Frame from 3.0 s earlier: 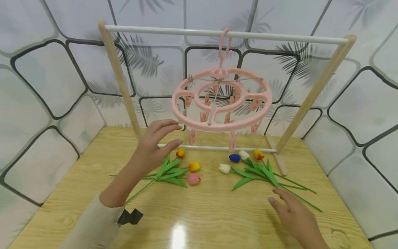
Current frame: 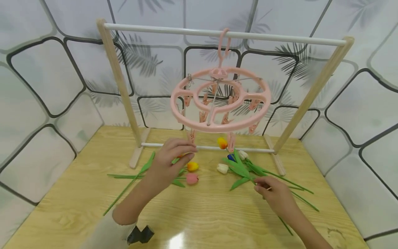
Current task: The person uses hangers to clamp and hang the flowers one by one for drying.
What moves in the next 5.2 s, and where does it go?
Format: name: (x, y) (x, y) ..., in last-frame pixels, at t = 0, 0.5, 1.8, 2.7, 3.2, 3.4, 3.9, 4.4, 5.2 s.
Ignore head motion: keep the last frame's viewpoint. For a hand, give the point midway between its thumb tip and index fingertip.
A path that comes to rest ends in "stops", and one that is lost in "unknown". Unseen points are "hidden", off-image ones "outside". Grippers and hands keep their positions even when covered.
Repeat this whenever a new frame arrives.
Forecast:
orange-yellow tulip: (252, 180) (232, 183) (218, 185) (205, 176) (206, 173) (207, 173) (207, 175) (209, 174) (215, 174)
left hand: (196, 155) (214, 181) (220, 186) (211, 172) (209, 163) (209, 163) (210, 163) (211, 165) (213, 168)
right hand: (253, 184) (235, 187) (234, 172) (231, 170) (211, 170) (209, 169) (208, 169) (210, 168) (215, 165)

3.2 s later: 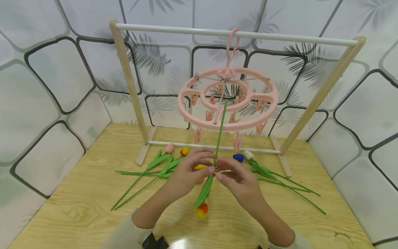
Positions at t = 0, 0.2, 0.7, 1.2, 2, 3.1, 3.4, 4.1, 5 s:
orange-yellow tulip: (213, 171) (213, 171) (214, 173) (216, 172) (222, 172) (242, 163) (252, 159) (255, 158) (255, 152)
left hand: (215, 161) (215, 161) (216, 162) (217, 164) (219, 167) (224, 147) (235, 141) (243, 139) (239, 135)
right hand: (217, 169) (216, 168) (214, 167) (216, 167) (221, 164) (242, 153) (253, 149) (256, 147) (254, 144)

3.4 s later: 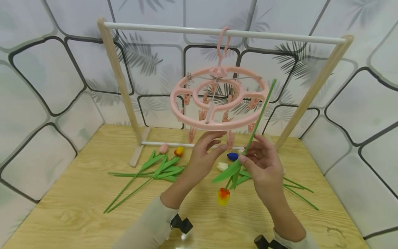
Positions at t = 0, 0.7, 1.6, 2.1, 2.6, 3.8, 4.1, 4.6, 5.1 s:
orange-yellow tulip: (242, 158) (245, 156) (246, 150) (247, 151) (247, 151) (241, 152) (232, 147) stops
left hand: (227, 140) (236, 138) (231, 134) (232, 138) (234, 139) (209, 133) (211, 127) (218, 129) (217, 129)
right hand: (246, 147) (248, 146) (247, 143) (247, 144) (247, 144) (244, 146) (249, 151) (267, 168) (276, 176)

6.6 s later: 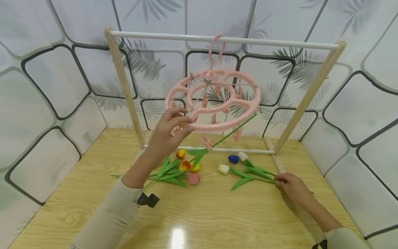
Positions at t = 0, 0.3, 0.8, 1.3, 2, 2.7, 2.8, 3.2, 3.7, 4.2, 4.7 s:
white tulip: (270, 178) (270, 179) (272, 178) (266, 182) (246, 189) (228, 190) (228, 190) (226, 188) (222, 184) (224, 179) (220, 178)
left hand: (193, 126) (191, 126) (188, 124) (190, 125) (217, 177) (226, 188) (226, 188) (227, 186) (226, 183) (229, 180) (226, 175)
right hand: (275, 181) (275, 182) (278, 182) (269, 183) (247, 191) (234, 192) (233, 192) (229, 188) (231, 179) (241, 180) (228, 179)

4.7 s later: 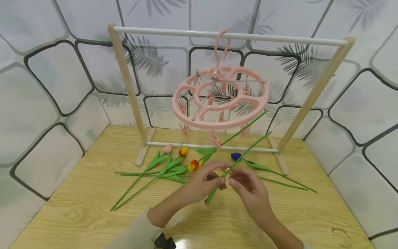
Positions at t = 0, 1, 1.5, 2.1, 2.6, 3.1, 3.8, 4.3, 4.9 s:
white tulip: (225, 176) (225, 173) (227, 172) (230, 172) (234, 170) (238, 168) (257, 158) stops
left hand: (229, 172) (228, 170) (229, 170) (228, 170) (229, 170) (229, 170) (224, 141) (238, 120) (230, 124)
right hand: (231, 177) (227, 168) (228, 167) (229, 165) (235, 162) (238, 160) (260, 149) stops

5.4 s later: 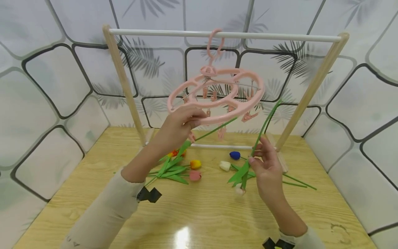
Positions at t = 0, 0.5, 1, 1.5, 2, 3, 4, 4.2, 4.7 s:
orange-yellow tulip: (194, 141) (179, 135) (173, 132) (181, 134) stops
white tulip: (251, 156) (249, 159) (248, 159) (248, 159) (248, 160) (245, 161) (241, 155) (235, 151) (231, 151)
left hand: (205, 120) (186, 115) (180, 111) (169, 132) (209, 144) (221, 132) (214, 135) (213, 133) (220, 137)
right hand: (254, 147) (252, 149) (250, 149) (250, 150) (249, 151) (247, 151) (243, 145) (239, 142) (236, 140)

